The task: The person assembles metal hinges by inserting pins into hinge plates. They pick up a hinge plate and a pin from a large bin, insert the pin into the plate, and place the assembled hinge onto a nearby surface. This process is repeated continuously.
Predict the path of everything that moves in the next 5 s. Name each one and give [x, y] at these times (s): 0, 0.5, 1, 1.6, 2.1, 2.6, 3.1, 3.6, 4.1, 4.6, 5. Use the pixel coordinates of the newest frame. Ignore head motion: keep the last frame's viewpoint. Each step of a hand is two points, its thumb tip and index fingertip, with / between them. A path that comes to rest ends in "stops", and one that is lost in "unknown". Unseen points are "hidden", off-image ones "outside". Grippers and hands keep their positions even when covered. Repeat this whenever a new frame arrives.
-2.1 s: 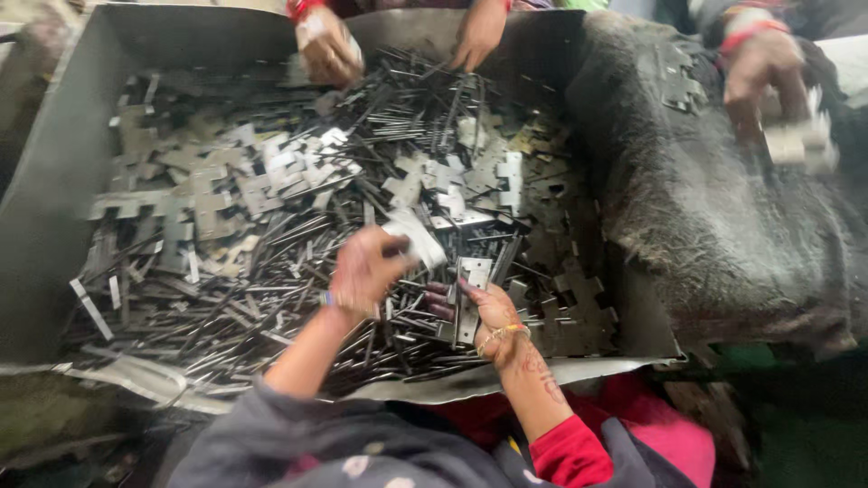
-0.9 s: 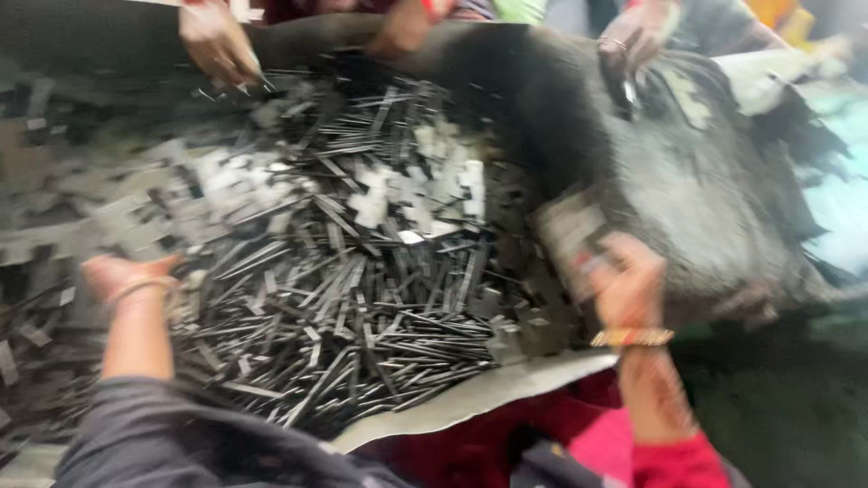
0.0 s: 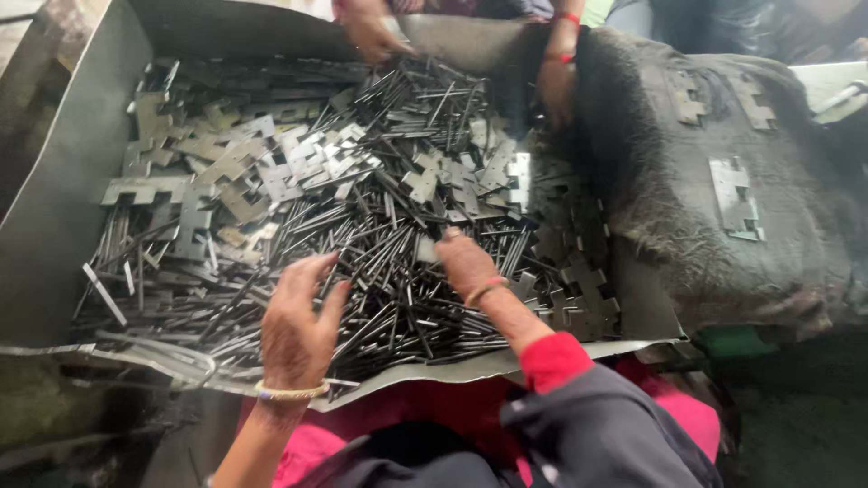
notched metal hinge plate: [429, 249] [622, 264] [634, 291] [592, 303] [439, 308] [476, 283] [750, 197] [750, 210] stops
notched metal hinge plate: hidden hidden hidden [514, 213] [427, 286] [474, 281] [749, 194] [745, 206] [745, 206] [745, 206] hidden
notched metal hinge plate: hidden hidden hidden hidden hidden hidden hidden [453, 266] [578, 277] [575, 274] [473, 315]
notched metal hinge plate: hidden hidden hidden hidden hidden hidden hidden hidden hidden [520, 237] [480, 294]
thin steel pin: [336, 253] [505, 272] [620, 285] [579, 297] hidden hidden hidden hidden hidden hidden hidden
left hand: [349, 285]/[336, 255] [521, 256]/[526, 247] [555, 247]/[572, 236] [526, 245]/[524, 235] [425, 309]/[414, 296] [283, 213]/[285, 207] [326, 219]/[314, 198] [429, 258]/[422, 242] [519, 253]/[514, 254] [520, 243]/[510, 234] [478, 277]/[479, 257]
right hand: [442, 262]/[440, 259] [607, 243]/[596, 238] [633, 274]/[620, 269] [595, 284]/[577, 275] [444, 274]/[439, 262] [491, 297]/[492, 281] [722, 206]/[770, 193] [462, 277]/[446, 268] [582, 262]/[567, 257] [564, 262]/[561, 253] [494, 269]/[468, 269]

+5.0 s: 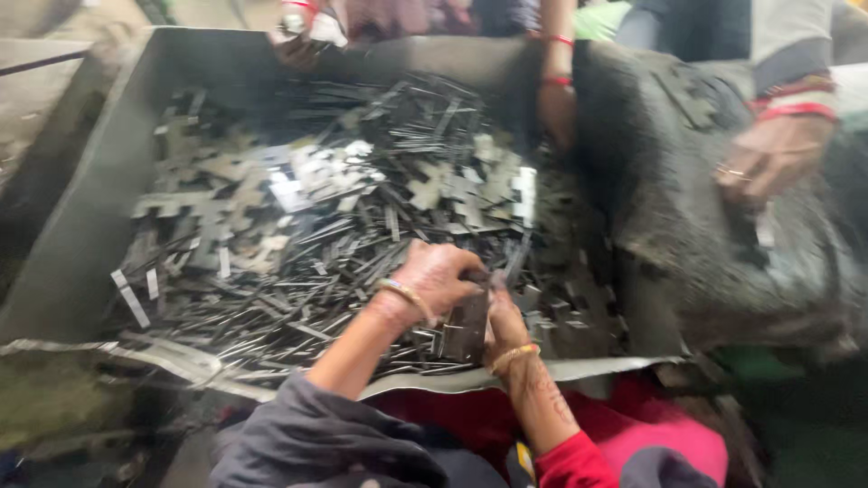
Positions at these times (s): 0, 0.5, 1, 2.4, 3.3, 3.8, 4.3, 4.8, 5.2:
notched metal hinge plate: [468, 323] [379, 307] [603, 235] [742, 216] [742, 216] [742, 216] [742, 216] [742, 216] hidden
notched metal hinge plate: [469, 301] [376, 299] [607, 231] [745, 214] [745, 214] [745, 214] [745, 214] [745, 214] hidden
notched metal hinge plate: hidden hidden [278, 182] [492, 211] [441, 307] [408, 304] [768, 270] [799, 229] [799, 229]
notched metal hinge plate: hidden hidden hidden hidden [429, 321] [405, 300] [772, 267] [802, 226] [802, 226]
notched metal hinge plate: hidden hidden hidden [336, 214] [336, 214] [336, 214] [328, 227] [445, 292] [489, 259]
left hand: [469, 284]/[471, 264] [363, 309]/[367, 293] [298, 212]/[298, 214] [427, 203]/[419, 197] [421, 310]/[412, 300] [392, 276]/[397, 266] [323, 230]/[313, 222] [429, 307]/[426, 295] [329, 313]/[322, 298]
right hand: [491, 277]/[466, 277] [383, 282]/[388, 262] [627, 256]/[628, 248] [508, 226]/[509, 230] [459, 283]/[432, 282] [433, 306]/[433, 282] [755, 288]/[768, 281] [529, 280]/[522, 266] [505, 261]/[497, 256]

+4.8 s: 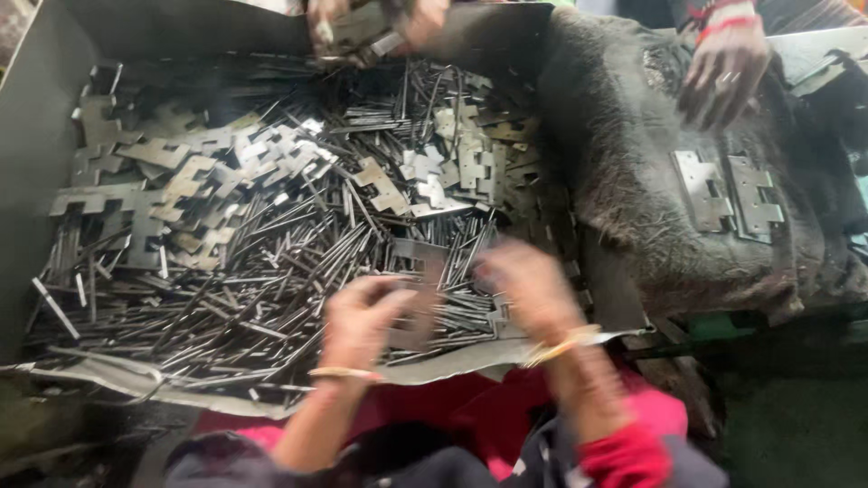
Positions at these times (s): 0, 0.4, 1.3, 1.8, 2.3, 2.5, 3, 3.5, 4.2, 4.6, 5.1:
notched metal hinge plate: [414, 278] [457, 241] [515, 314] [356, 314] [353, 288] [508, 226] [686, 185] [686, 185] [686, 185] hidden hidden
notched metal hinge plate: hidden hidden hidden [317, 311] [342, 283] [507, 219] [689, 178] [689, 178] [689, 178] hidden hidden
notched metal hinge plate: hidden hidden hidden hidden hidden hidden [407, 287] [500, 242] [525, 274] [427, 321] [372, 285]
notched metal hinge plate: hidden hidden hidden hidden hidden hidden hidden hidden [415, 203] [374, 299] [364, 298]
thin steel pin: hidden [278, 301] [500, 317] hidden hidden hidden hidden hidden hidden hidden hidden
thin steel pin: hidden hidden hidden hidden hidden hidden hidden hidden [504, 270] [425, 313] hidden
left hand: [399, 294]/[395, 282] [293, 307]/[285, 292] [464, 272]/[452, 267] [357, 315]/[343, 305] [216, 209]/[211, 209] [172, 213]/[170, 226] [370, 291]/[364, 264] [329, 296]/[326, 283] [393, 213]/[383, 214] [399, 268]/[388, 266] [374, 272]/[357, 253]
right hand: [497, 260]/[490, 247] [474, 242]/[465, 238] [510, 292]/[493, 285] [375, 276]/[362, 271] [387, 296]/[384, 280] [530, 253]/[533, 245] [494, 284]/[471, 246] [493, 242]/[490, 242] [513, 258]/[497, 258] [427, 283]/[416, 283] [400, 266]/[393, 262]

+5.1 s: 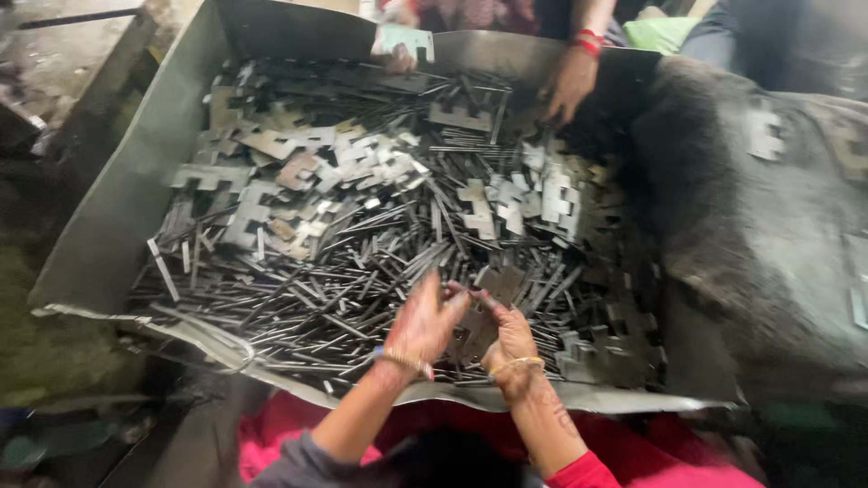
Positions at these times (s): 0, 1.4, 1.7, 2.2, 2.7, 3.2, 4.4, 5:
notched metal hinge plate: [486, 312] [848, 265] [848, 265] [848, 265] hidden hidden hidden hidden
notched metal hinge plate: [475, 323] [853, 263] [853, 263] [853, 263] hidden hidden hidden hidden
notched metal hinge plate: hidden [525, 305] [556, 287] [608, 257] [523, 331] [448, 317] [712, 266] [843, 273]
notched metal hinge plate: hidden hidden hidden hidden [472, 253] [439, 319] [716, 263] [847, 270]
left hand: [474, 295]/[457, 273] [493, 328]/[499, 317] [454, 342]/[457, 312] [490, 230]/[489, 225] [465, 242]/[463, 241] [430, 321]/[430, 310] [356, 234]/[348, 235] [366, 294]/[376, 289]
right hand: [491, 293]/[484, 287] [563, 289]/[536, 286] [482, 249]/[493, 253] [608, 260]/[613, 257] [525, 308]/[510, 299] [452, 286]/[446, 276] [698, 278]/[731, 251] [517, 263]/[509, 235]

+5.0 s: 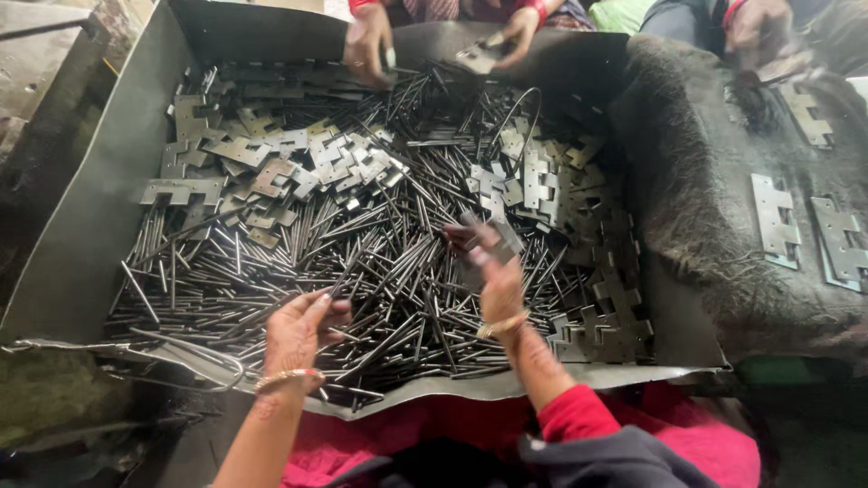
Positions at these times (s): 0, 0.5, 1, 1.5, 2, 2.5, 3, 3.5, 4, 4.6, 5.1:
notched metal hinge plate: [488, 251] [556, 298] [544, 309] [469, 299] [446, 313] [545, 276] [810, 315] [784, 230] stops
notched metal hinge plate: hidden [494, 208] [518, 236] [448, 293] [441, 310] [544, 272] [814, 312] [787, 224] stops
notched metal hinge plate: hidden hidden hidden hidden hidden hidden hidden [520, 324] [493, 254] [635, 294] [563, 310]
thin steel pin: [339, 286] [540, 300] [532, 316] hidden hidden hidden hidden hidden hidden hidden hidden
left hand: [329, 290]/[340, 285] [484, 225]/[486, 214] [494, 229]/[497, 220] [453, 318]/[452, 308] [429, 316]/[429, 309] [295, 173]/[292, 176] [339, 258]/[333, 246] [472, 295]/[477, 298] [396, 292]/[394, 283] [475, 236]/[475, 241] [490, 226]/[479, 222]
right hand: [477, 243]/[468, 217] [552, 279]/[542, 273] [536, 284]/[524, 277] [468, 273]/[457, 264] [456, 330]/[443, 311] [550, 287]/[557, 271] [806, 320]/[833, 305] [565, 291]/[570, 260] [484, 254]/[484, 252] [643, 267]/[626, 266] [557, 288]/[540, 284]

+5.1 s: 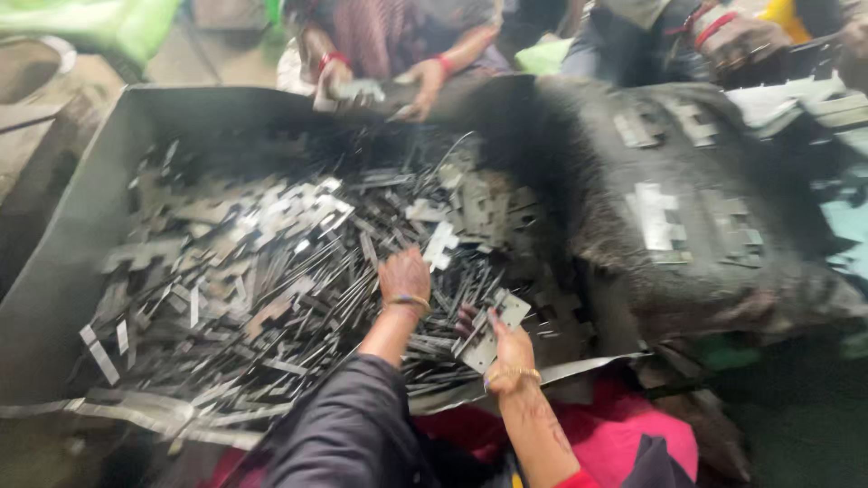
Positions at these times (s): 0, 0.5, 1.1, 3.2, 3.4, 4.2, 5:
notched metal hinge plate: [492, 329] [481, 305] [349, 346] [683, 224] stops
notched metal hinge plate: hidden [437, 277] [343, 341] [686, 221] stops
notched metal hinge plate: hidden hidden hidden [401, 338] [440, 355] [692, 323] [640, 406]
thin steel pin: [481, 327] [476, 308] hidden hidden hidden hidden hidden
left hand: [425, 261]/[416, 259] [421, 270]/[417, 259] [355, 361]/[355, 347] [393, 352]/[373, 336] [407, 352]/[389, 341] [538, 293]/[532, 285] [476, 290]/[466, 285]
right hand: [490, 309]/[477, 308] [480, 289]/[467, 281] [383, 317]/[401, 277] [492, 321]/[479, 311] [441, 325]/[423, 328] [698, 310]/[682, 299] [657, 380]/[634, 367]

